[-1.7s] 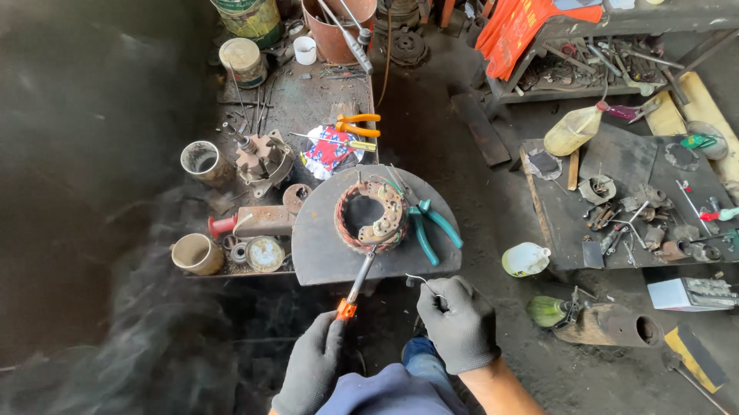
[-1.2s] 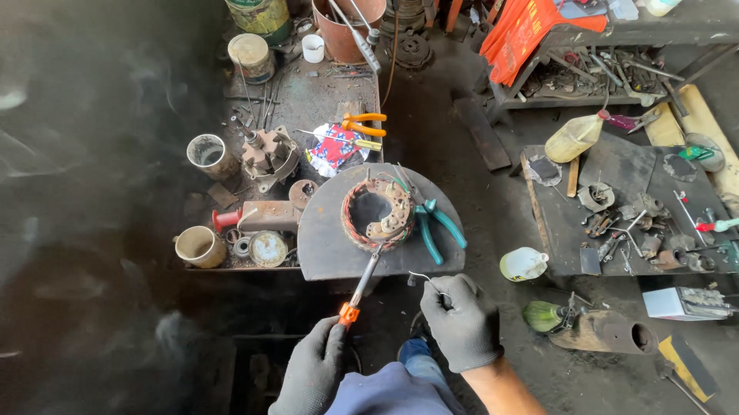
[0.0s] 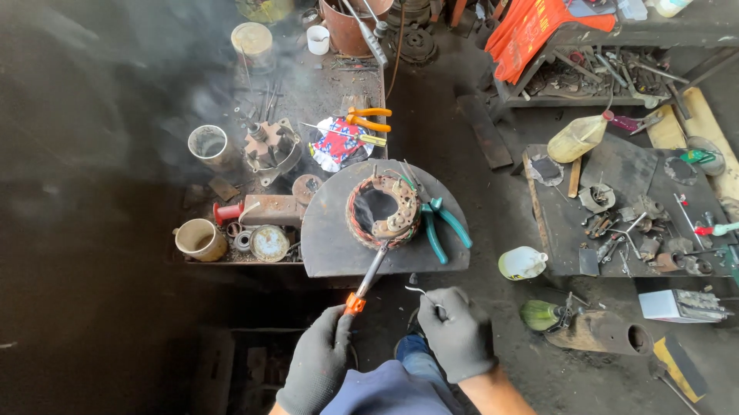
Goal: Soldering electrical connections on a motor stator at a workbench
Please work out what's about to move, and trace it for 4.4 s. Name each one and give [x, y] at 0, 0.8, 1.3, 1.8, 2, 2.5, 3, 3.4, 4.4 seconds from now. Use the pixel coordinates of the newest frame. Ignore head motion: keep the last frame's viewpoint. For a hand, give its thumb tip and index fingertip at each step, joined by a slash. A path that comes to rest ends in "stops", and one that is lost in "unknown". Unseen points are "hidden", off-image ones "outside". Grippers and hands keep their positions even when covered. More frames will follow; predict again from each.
solder wire: [425, 294] [424, 316] [408, 249] [409, 246] [409, 246] [409, 246] [416, 243] [414, 242] [414, 235]
right hand: [432, 296]/[429, 305] [428, 316]/[428, 326] [418, 251]/[417, 263] [419, 245]/[417, 261] [418, 244]/[416, 261] [417, 244]/[416, 260] [427, 243]/[423, 255] [421, 245]/[419, 254] [419, 239]/[415, 244]

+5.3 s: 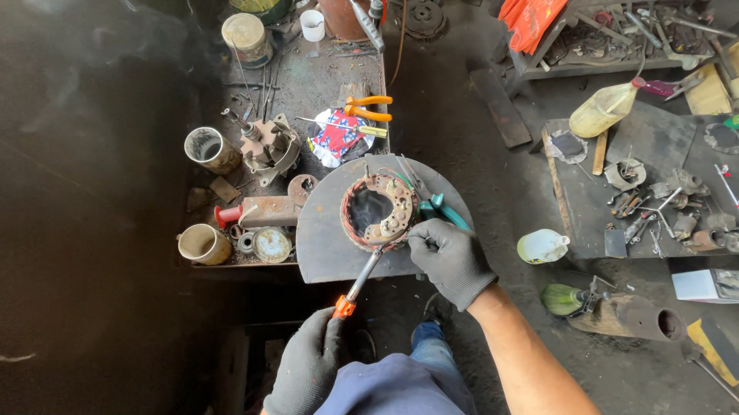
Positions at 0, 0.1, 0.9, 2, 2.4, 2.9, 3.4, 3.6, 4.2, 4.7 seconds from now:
solder wire: [410, 236] [409, 237] [411, 239] [420, 247] [421, 250] [419, 245] [420, 245] [411, 247] [393, 253] [389, 250]
left hand: [338, 322]/[342, 314] [338, 322]/[342, 313] [340, 321]/[346, 314] [331, 321]/[332, 311] [332, 330]/[337, 324] [339, 331]/[348, 327] [340, 325]/[347, 322] [340, 319]/[350, 324] [341, 318]/[344, 309] [347, 323]/[346, 313]
right hand: [419, 240]/[414, 247] [420, 239]/[414, 246] [418, 242]/[411, 249] [428, 251]/[421, 250] [426, 251]/[419, 251] [426, 249]/[420, 251] [428, 250]/[422, 250] [420, 251]/[414, 251] [410, 253]/[398, 265] [408, 253]/[397, 268]

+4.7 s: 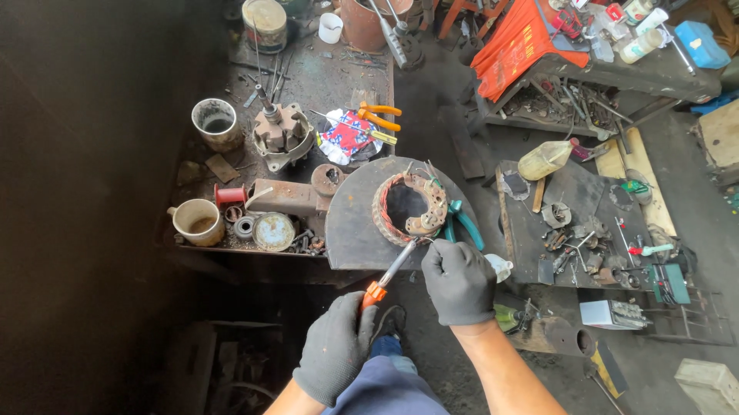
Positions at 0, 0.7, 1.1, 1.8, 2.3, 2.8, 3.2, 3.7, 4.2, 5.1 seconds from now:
orange-handled soldering iron: [375, 292] [389, 301] [391, 302] [403, 310] [406, 310] [402, 311] [410, 311] [409, 310] [402, 310] [400, 307]
solder wire: [432, 242] [448, 245] [467, 250] [473, 240] [461, 240] [468, 241] [476, 243] [482, 233] [485, 229] [488, 222]
left hand: [374, 311]/[369, 302] [391, 320]/[387, 318] [394, 322]/[391, 315] [411, 326]/[406, 324] [414, 326]/[411, 331] [410, 327]/[406, 328] [414, 324]/[421, 335] [414, 324]/[419, 335] [412, 327]/[403, 334] [407, 326]/[395, 342]
right hand: [449, 247]/[439, 258] [464, 250]/[454, 257] [477, 255]/[471, 257] [480, 244]/[477, 247] [468, 239]/[467, 244] [476, 241]/[475, 250] [485, 243]/[483, 249] [491, 237]/[488, 241] [492, 232]/[488, 236] [496, 224]/[492, 228]

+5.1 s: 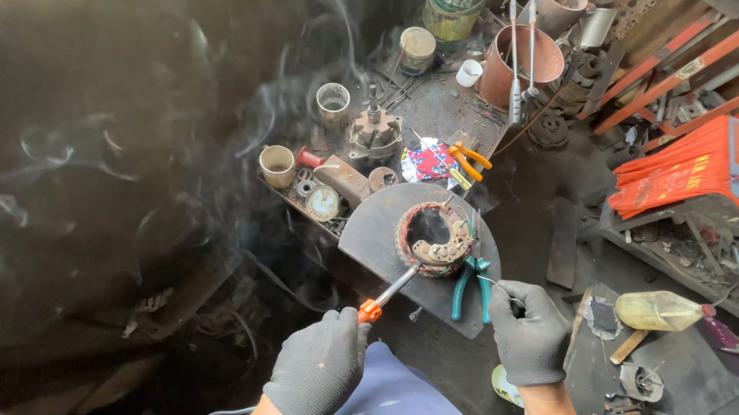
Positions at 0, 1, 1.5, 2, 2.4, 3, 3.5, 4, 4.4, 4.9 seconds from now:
orange-handled soldering iron: [371, 310] [361, 308] [360, 307] [365, 308] [366, 306] [361, 305] [356, 294] [326, 294] [315, 284] [305, 248]
solder wire: [494, 282] [504, 291] [502, 289] [504, 292] [505, 293] [464, 293] [434, 276] [427, 268] [433, 271] [427, 269]
left hand: [365, 328]/[348, 336] [358, 325]/[343, 335] [356, 323]/[339, 336] [361, 322]/[345, 335] [363, 320]/[346, 333] [358, 319]/[341, 328] [348, 306]/[334, 311] [315, 302]/[312, 299] [302, 293]/[303, 289] [294, 263]/[301, 252]
right hand: [501, 288]/[495, 291] [508, 298]/[503, 296] [503, 294]/[500, 294] [506, 298]/[502, 296] [505, 298]/[502, 298] [472, 300]/[467, 301] [446, 280]/[439, 286] [442, 278]/[430, 284] [445, 280]/[429, 283] [440, 277]/[429, 277]

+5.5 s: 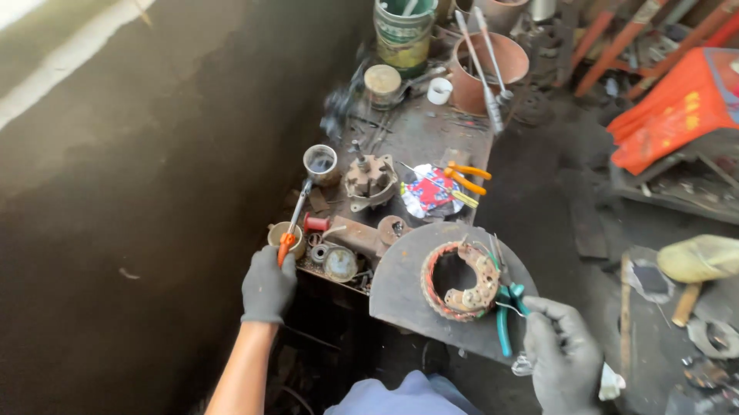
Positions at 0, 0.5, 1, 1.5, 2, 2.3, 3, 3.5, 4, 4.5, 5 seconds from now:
solder wire: [518, 312] [555, 308] [542, 309] [504, 335] [477, 335] [486, 337] [488, 364] [416, 215] [432, 220] [437, 225] hidden
copper-wound motor stator: [461, 280] [461, 280] [461, 280] [461, 280] [447, 278] [445, 275] [447, 277] [447, 277] [447, 277] [447, 277] [454, 277]
left hand: [290, 257]/[281, 257] [282, 246]/[270, 244] [293, 245]/[264, 239] [439, 276]/[420, 245] [438, 256]/[433, 253] [450, 260]/[439, 249] [479, 371]/[465, 326] [425, 221]/[426, 214] [433, 222]/[435, 215] [455, 242]/[453, 231] [473, 295]/[465, 288]
right hand: [533, 315]/[527, 301] [568, 309]/[562, 299] [555, 308]/[550, 297] [514, 321]/[504, 304] [481, 324]/[480, 301] [501, 330]/[490, 320] [502, 332]/[494, 313] [495, 324]/[492, 297] [493, 330]/[493, 313] [486, 301]/[501, 281] [464, 306]/[473, 298]

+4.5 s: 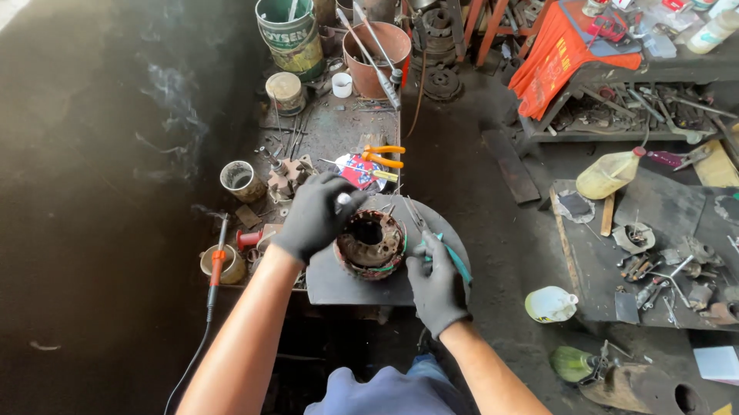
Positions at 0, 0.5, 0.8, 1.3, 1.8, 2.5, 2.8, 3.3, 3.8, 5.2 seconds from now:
left hand: [364, 210]/[361, 200] [389, 251]/[382, 248] [382, 249]/[384, 238] [375, 249]/[378, 237] [374, 250]/[377, 238] [377, 252]/[384, 235] [376, 253]/[381, 241] [378, 255]/[385, 239] [378, 254]/[387, 237] [380, 257]/[391, 238]
right hand: [411, 256]/[420, 234] [394, 267]/[400, 257] [391, 266]/[398, 257] [382, 256]/[385, 253] [388, 265]/[391, 261] [366, 263]/[365, 266] [367, 271]/[366, 266] [368, 271]/[368, 268] [370, 271]/[365, 278] [365, 274]/[367, 271]

